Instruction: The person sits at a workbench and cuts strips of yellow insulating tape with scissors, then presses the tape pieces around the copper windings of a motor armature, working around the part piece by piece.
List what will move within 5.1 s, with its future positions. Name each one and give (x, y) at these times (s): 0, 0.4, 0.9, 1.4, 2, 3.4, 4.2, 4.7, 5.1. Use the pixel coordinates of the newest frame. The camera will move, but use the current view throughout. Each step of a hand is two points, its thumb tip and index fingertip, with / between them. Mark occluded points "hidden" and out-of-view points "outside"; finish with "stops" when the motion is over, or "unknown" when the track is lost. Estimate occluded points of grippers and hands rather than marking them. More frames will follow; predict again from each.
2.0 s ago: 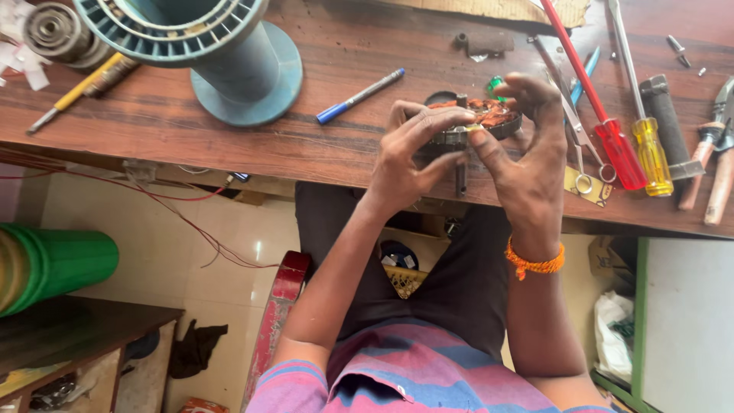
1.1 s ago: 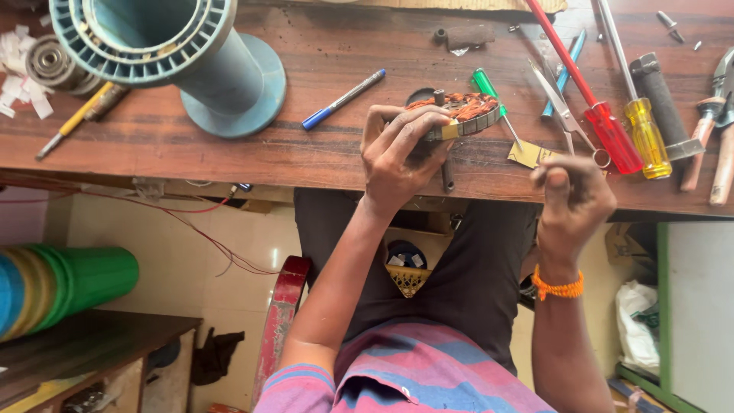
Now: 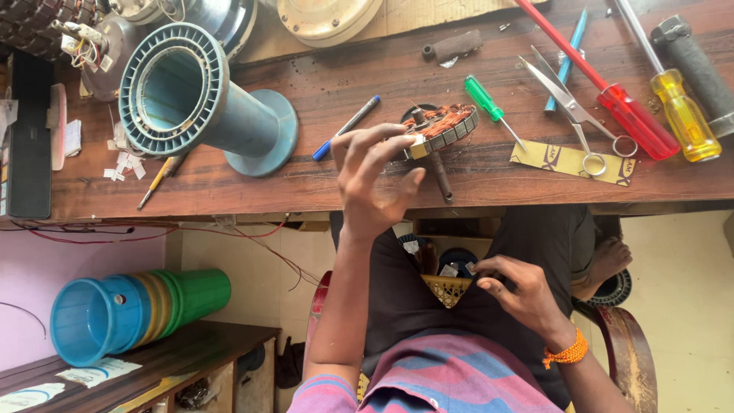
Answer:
long yellow insulating strip: (571, 163) (571, 163) (571, 163) (571, 163) (566, 163) (573, 187) (500, 263) (491, 256) (477, 267)
small folded yellow tape piece: (419, 149) (421, 153) (313, 137) (323, 128) (314, 132) (308, 138) stops
left hand: (424, 167)/(410, 136) (424, 161)/(423, 137) (328, 139)/(311, 125) (322, 140)/(301, 112) (314, 138)/(306, 125) (295, 150)/(297, 143) (452, 257)/(454, 217) (457, 258)/(461, 237) (465, 261)/(475, 253)
right hand: (477, 281)/(478, 269) (474, 286)/(474, 271) (474, 283)/(477, 270) (633, 205)/(633, 204) (572, 205)/(600, 178) (626, 204)/(628, 202) (532, 254)/(566, 235) (522, 260)/(521, 242) (513, 274)/(508, 254)

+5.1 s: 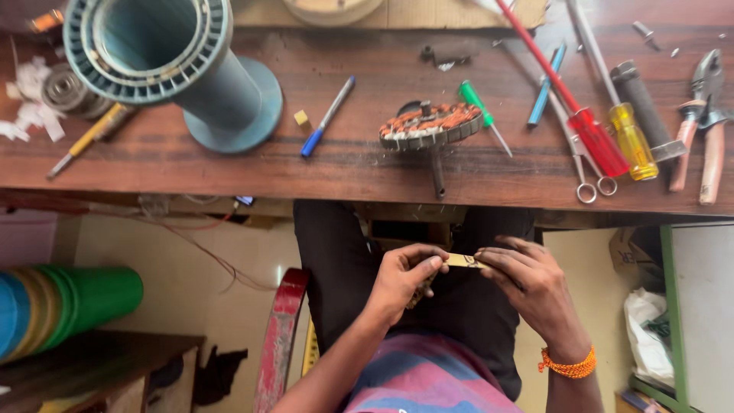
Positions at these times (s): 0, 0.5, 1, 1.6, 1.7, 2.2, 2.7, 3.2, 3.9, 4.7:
copper-wound motor armature: (431, 126) (431, 126) (433, 131) (434, 133) (435, 131) (439, 130) (440, 128) (442, 128) (422, 134) (419, 135)
long yellow insulating strip: (468, 262) (477, 249) (488, 132) (474, 137) (473, 137) (445, 148) (437, 149) (467, 143) (435, 141) (443, 143)
left hand: (438, 261)/(446, 255) (456, 264)/(464, 248) (426, 158)/(423, 122) (428, 158)/(423, 125) (427, 156)/(423, 125) (429, 152)/(424, 124) (437, 150)/(428, 124) (442, 145)/(431, 122) (423, 150)/(418, 134) (424, 148)/(417, 131)
right hand: (486, 273)/(484, 253) (501, 253)/(483, 238) (471, 138)/(466, 110) (450, 142)/(454, 131) (456, 143)/(458, 131) (455, 154)/(457, 144) (458, 161)/(450, 148) (463, 162)/(450, 132) (464, 132)/(488, 143) (447, 155)/(444, 136)

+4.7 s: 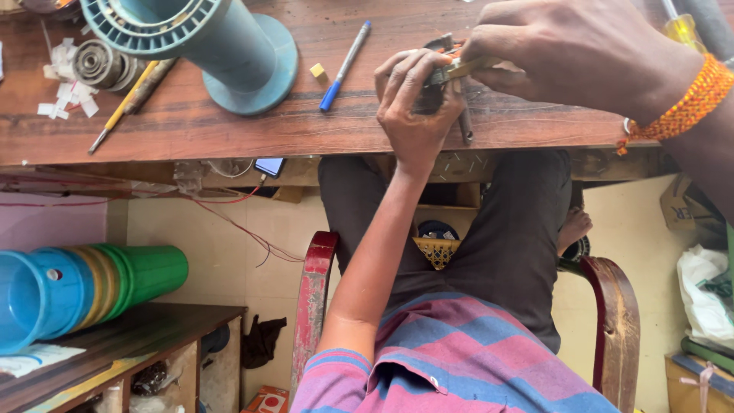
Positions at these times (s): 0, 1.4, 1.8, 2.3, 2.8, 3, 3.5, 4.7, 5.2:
copper-wound motor armature: (446, 67) (474, 60) (474, 61) (473, 61) (474, 59) stops
steel scissors: hidden (619, 107) (570, 205) (468, 163) (463, 159) (467, 156) (472, 152) (486, 149) (485, 151)
long yellow insulating strip: (473, 67) (514, 60) (510, 61) (508, 61) (509, 58) (513, 56) (515, 56) (523, 50) (527, 75)
left hand: (452, 80)/(444, 59) (443, 88)/(432, 69) (442, 86)/(432, 68) (439, 85)/(431, 69) (442, 83)/(432, 69) (443, 83)/(434, 69) (445, 85)/(435, 68) (444, 87)/(441, 62) (446, 87)/(444, 62)
right hand: (478, 76)/(474, 54) (639, 167)/(672, 139) (551, 246)/(545, 219) (470, 214)/(482, 175) (466, 206)/(476, 168) (471, 202)/(480, 167) (475, 198)/(486, 160) (487, 189)/(500, 157) (488, 184)/(498, 164)

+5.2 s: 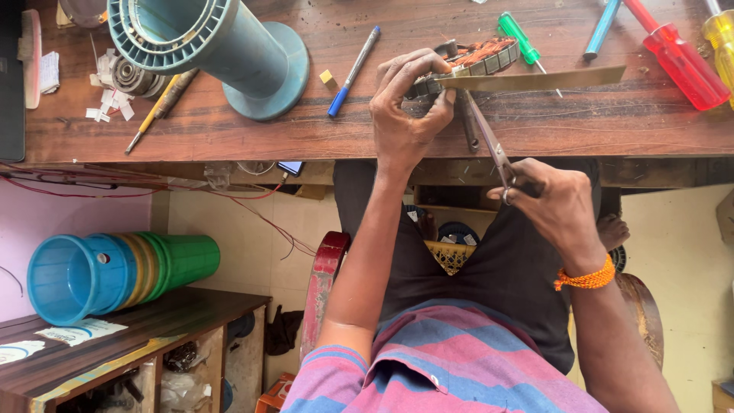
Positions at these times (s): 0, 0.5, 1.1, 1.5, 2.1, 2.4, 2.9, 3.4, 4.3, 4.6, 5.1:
steel scissors: (498, 155) (493, 171) outside (719, 87) (531, 263) (516, 251) (550, 247) (562, 207) (577, 178) (587, 166) (666, 106)
long yellow insulating strip: (533, 80) (523, 62) (523, 53) (553, 107) (559, 160) (557, 175) (578, 152) (606, 124) (624, 106) (590, 49) (590, 49)
small flat yellow tape piece: hidden hidden hidden hidden hidden hidden hidden hidden hidden (564, 130) (550, 180)
left hand: (449, 93)/(445, 67) (450, 91)/(443, 65) (452, 92)/(447, 68) (482, 152)/(483, 129) (488, 184)/(492, 184) (500, 202)/(503, 204) (531, 185)/(536, 184) (546, 155)/(551, 155) (564, 121)/(566, 131) (563, 111)/(566, 121) (540, 187)/(551, 149)
right hand: (497, 191)/(508, 169) (479, 215)/(488, 194) (565, 30)/(611, 11) (586, 92)/(634, 84) (520, 345)/(509, 292) (509, 319)/(494, 271) (539, 320)/(518, 258) (551, 287)/(529, 228) (562, 253)/(548, 211) (567, 232)/(560, 223) (667, 158)/(690, 137)

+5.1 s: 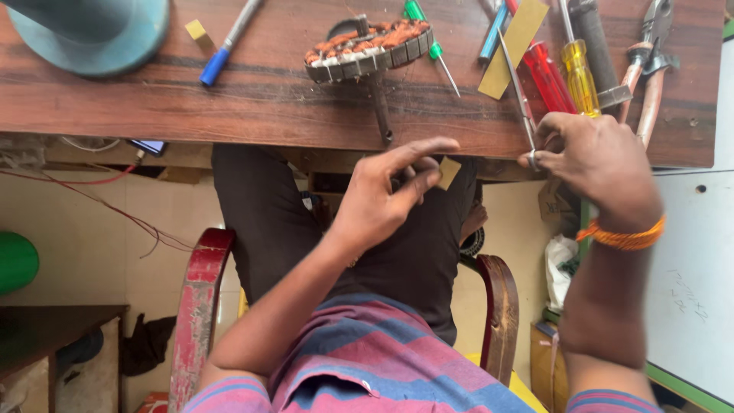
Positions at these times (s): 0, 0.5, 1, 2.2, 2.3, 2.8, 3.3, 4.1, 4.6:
steel scissors: (526, 112) (494, 154) stops
small flat yellow tape piece: (447, 173) (436, 168) (397, 67) (394, 70) (391, 72) (384, 71) (382, 72) (371, 73) (392, 68)
left hand: (439, 180)/(449, 144) (437, 179)/(422, 113) (377, 87)/(338, 13) (371, 85)/(323, 18) (373, 84)/(326, 18) (369, 81)/(364, 41) (391, 71)/(372, 28) (386, 77)/(374, 31) (386, 71)/(374, 38)
right hand: (525, 156)/(540, 140) (452, 167)/(448, 153) (403, 61)/(418, 56) (403, 69)/(416, 73) (400, 72)/(413, 74) (394, 76)/(394, 74) (403, 81)/(391, 78) (388, 78)/(386, 78) (399, 69)/(404, 74)

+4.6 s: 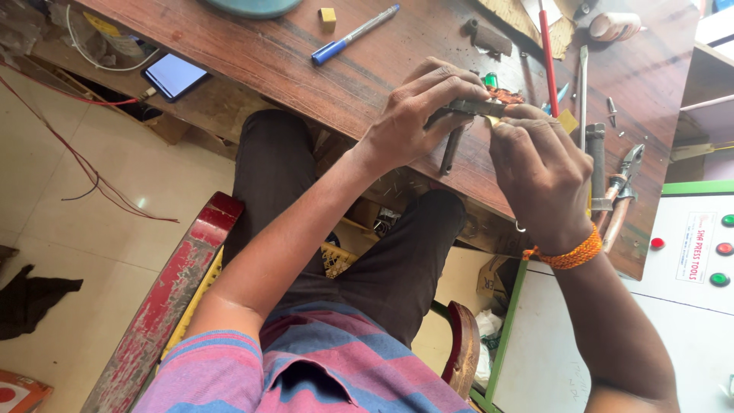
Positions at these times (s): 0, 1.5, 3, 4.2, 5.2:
copper-wound motor armature: (474, 104) (481, 106) (479, 110) (485, 109) (488, 109)
left hand: (472, 120)/(483, 93) (485, 119)/(491, 97) (485, 129)/(493, 97) (487, 134)/(501, 104) (489, 132)/(505, 100)
right hand: (496, 124)/(503, 129) (501, 137)/(502, 120) (507, 131)/(504, 122) (510, 142)/(515, 126) (523, 137)/(516, 125)

